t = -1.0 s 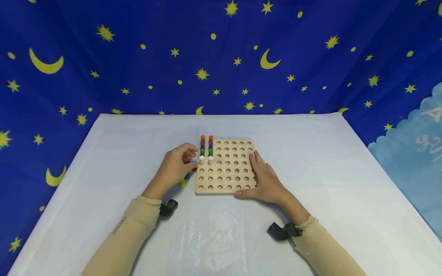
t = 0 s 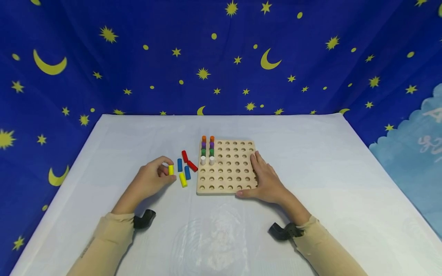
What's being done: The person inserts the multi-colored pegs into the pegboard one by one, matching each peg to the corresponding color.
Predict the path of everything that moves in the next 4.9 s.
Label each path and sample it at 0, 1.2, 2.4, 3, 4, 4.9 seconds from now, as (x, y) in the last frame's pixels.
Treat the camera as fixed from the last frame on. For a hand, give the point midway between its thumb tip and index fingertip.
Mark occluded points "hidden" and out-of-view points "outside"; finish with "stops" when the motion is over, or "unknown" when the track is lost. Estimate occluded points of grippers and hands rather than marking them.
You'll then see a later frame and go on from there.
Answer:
yellow peg: (171, 170) (212, 165) stops
yellow peg: (183, 179) (183, 179) (183, 179) (186, 178) (197, 167) (204, 168)
left hand: (172, 171) (213, 167) (182, 174) (186, 179) (197, 169) (203, 171)

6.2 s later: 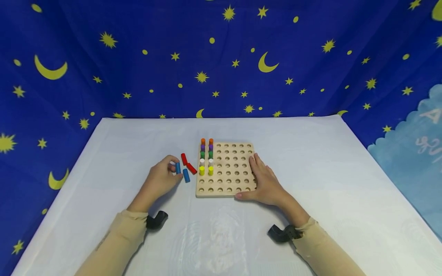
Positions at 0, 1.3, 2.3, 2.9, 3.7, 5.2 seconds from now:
blue peg: (178, 168) (206, 175) (210, 178) stops
blue peg: (186, 176) (186, 176) (186, 176) (186, 176) (193, 174) (201, 178)
left hand: (179, 169) (208, 177) (209, 180) (183, 168) (194, 176) (179, 154)

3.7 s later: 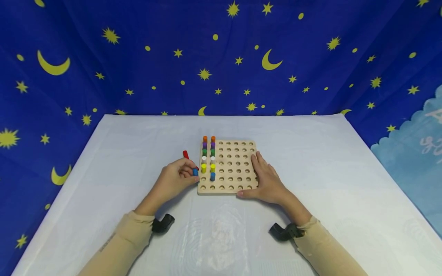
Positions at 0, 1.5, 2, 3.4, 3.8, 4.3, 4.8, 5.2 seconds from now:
red peg: (186, 155) (186, 155) (185, 155) (211, 180) (212, 184) stops
left hand: (196, 174) (181, 151) (184, 156) (212, 186) (210, 186) (191, 165) (190, 167) (196, 175)

